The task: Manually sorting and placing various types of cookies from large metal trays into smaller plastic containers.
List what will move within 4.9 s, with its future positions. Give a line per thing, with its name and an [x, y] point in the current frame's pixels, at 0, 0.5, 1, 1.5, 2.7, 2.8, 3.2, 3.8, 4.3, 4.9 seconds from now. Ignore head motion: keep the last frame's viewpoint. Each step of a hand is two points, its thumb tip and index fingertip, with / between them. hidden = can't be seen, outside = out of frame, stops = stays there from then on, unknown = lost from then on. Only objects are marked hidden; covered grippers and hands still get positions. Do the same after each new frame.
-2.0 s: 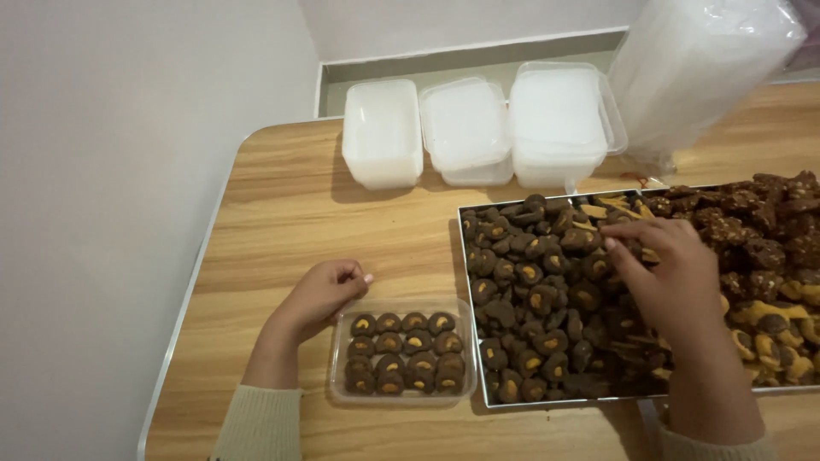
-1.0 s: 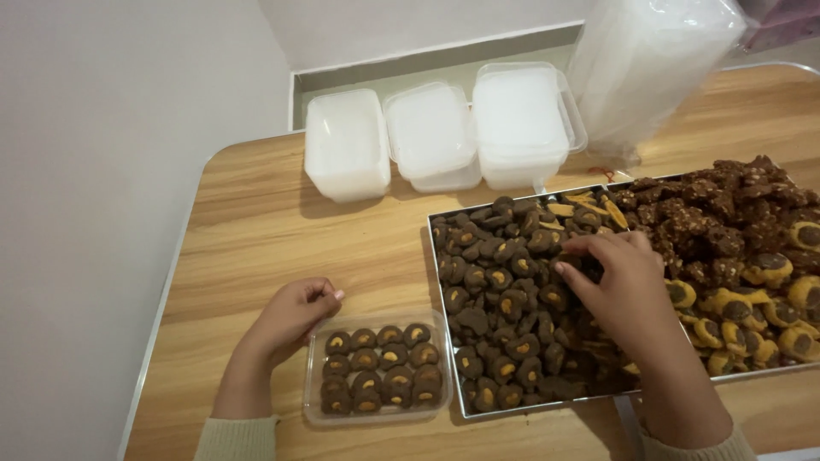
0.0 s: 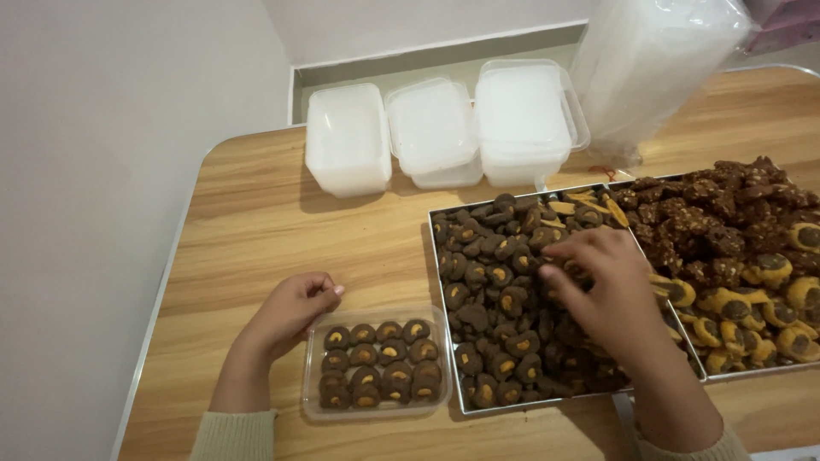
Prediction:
round chocolate cookie with nut: hidden hidden hidden hidden hidden hidden hidden [488, 288] [433, 328] [411, 326]
right hand: [547, 274]/[546, 257] [522, 312]/[527, 297] [555, 271]/[545, 254] [527, 298]/[524, 284] [511, 298]/[498, 274] [509, 296]/[496, 273] [508, 285]/[500, 272] [502, 299]/[496, 285] [441, 340]/[434, 337] [423, 338]/[412, 324]

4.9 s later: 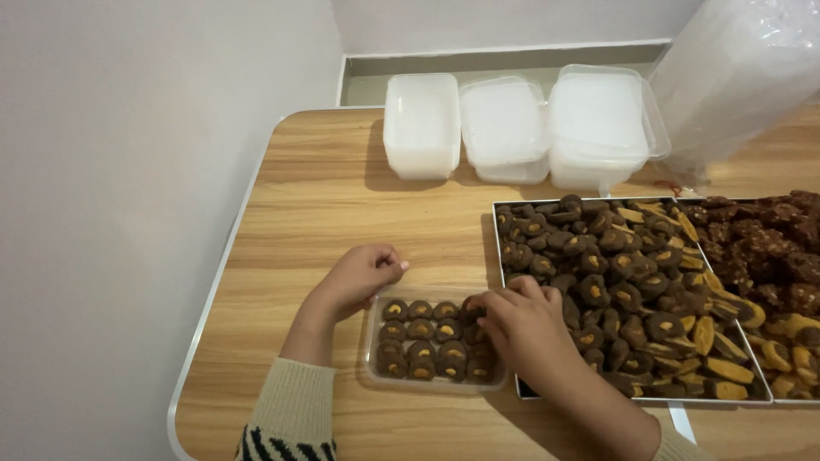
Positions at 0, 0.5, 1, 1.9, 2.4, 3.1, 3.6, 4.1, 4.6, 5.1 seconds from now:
right hand: [482, 321]/[472, 306] [491, 322]/[477, 305] [491, 316]/[469, 304] [535, 285]/[524, 290] [627, 265]/[610, 257] [675, 236]/[643, 226] [676, 238]/[648, 215] [646, 247]/[624, 239] [642, 250]/[627, 226] [632, 248]/[619, 226]

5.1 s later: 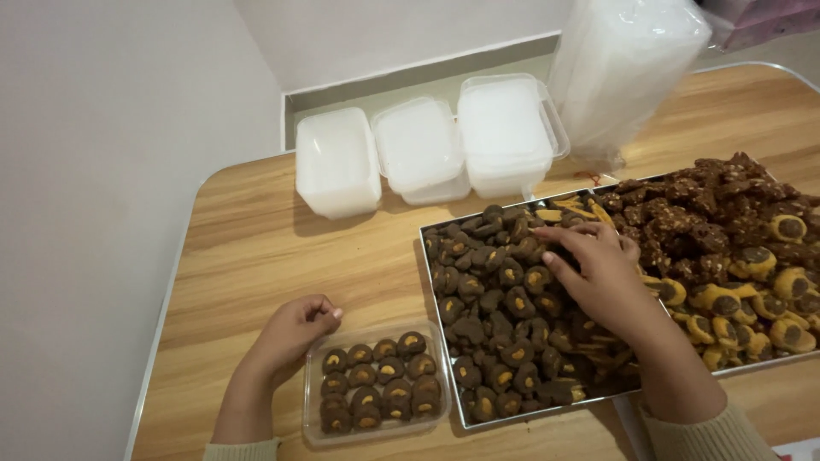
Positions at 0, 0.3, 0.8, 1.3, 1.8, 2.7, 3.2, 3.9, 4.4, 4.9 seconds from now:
round chocolate cookie with nut: hidden hidden hidden hidden [567, 242] [575, 226] [565, 229] [420, 366] stops
right hand: [546, 256]/[533, 234] [545, 264]/[533, 236] [543, 266]/[534, 241] [539, 267]/[532, 226] [549, 258]/[555, 203] [590, 231]/[604, 188] [567, 243]/[572, 224] [442, 360]/[413, 360] [426, 361]/[418, 357] [424, 376]/[405, 361]

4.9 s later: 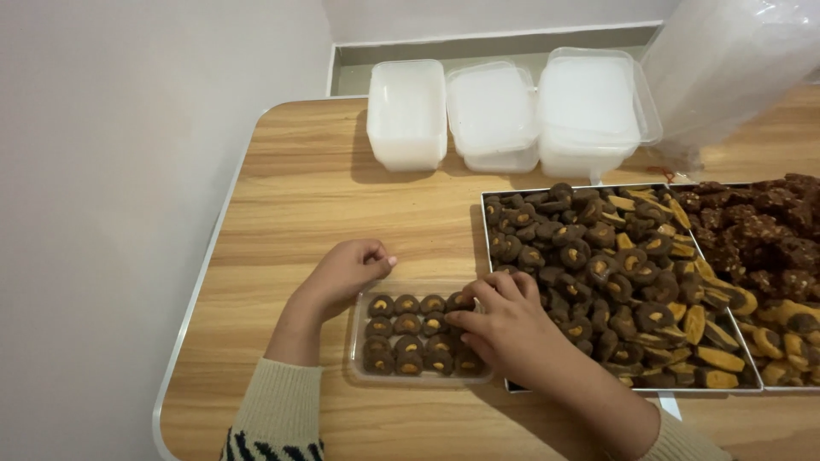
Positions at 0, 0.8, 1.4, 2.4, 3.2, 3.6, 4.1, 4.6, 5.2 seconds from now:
right hand: [468, 337]/[452, 319] [471, 333]/[457, 319] [450, 344]/[449, 307] [616, 259]/[608, 246] [593, 280]/[588, 255] [591, 283]/[593, 260] [592, 277]/[595, 257] [593, 278]/[596, 256] [585, 280]/[586, 254]

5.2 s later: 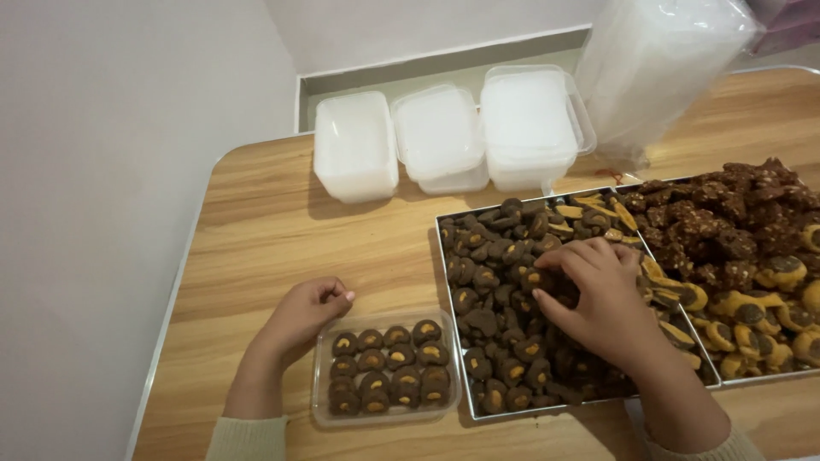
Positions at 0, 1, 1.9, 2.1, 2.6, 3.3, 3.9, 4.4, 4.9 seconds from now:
round chocolate cookie with nut: [553, 282] [445, 369] [443, 365] [441, 366] [439, 382] stops
right hand: [541, 294]/[538, 269] [443, 387]/[434, 354] [445, 377]/[434, 348] [444, 378]/[434, 353] [444, 397]/[439, 372] [450, 383]/[433, 380] [439, 411]/[439, 408] [676, 296]/[639, 286] outside

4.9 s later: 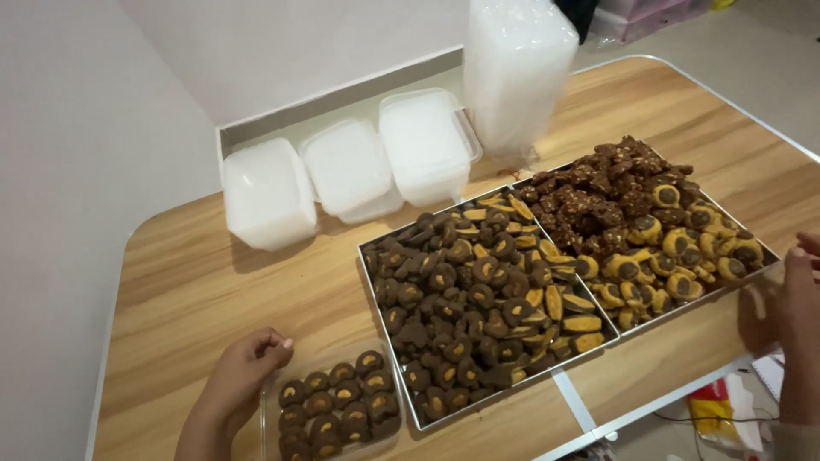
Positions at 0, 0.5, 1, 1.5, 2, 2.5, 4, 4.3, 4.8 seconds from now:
left hand: [291, 343]/[282, 359] [430, 372]/[417, 342] [474, 388]/[464, 354] [465, 383]/[454, 355] [438, 365]/[431, 345] [421, 356]/[419, 343] [423, 352]/[422, 347] stops
right hand: [800, 252]/[796, 237] [790, 252]/[787, 240] [782, 245]/[779, 237] [786, 247]/[780, 237] [779, 246]/[774, 238] [773, 245]/[765, 238] stops

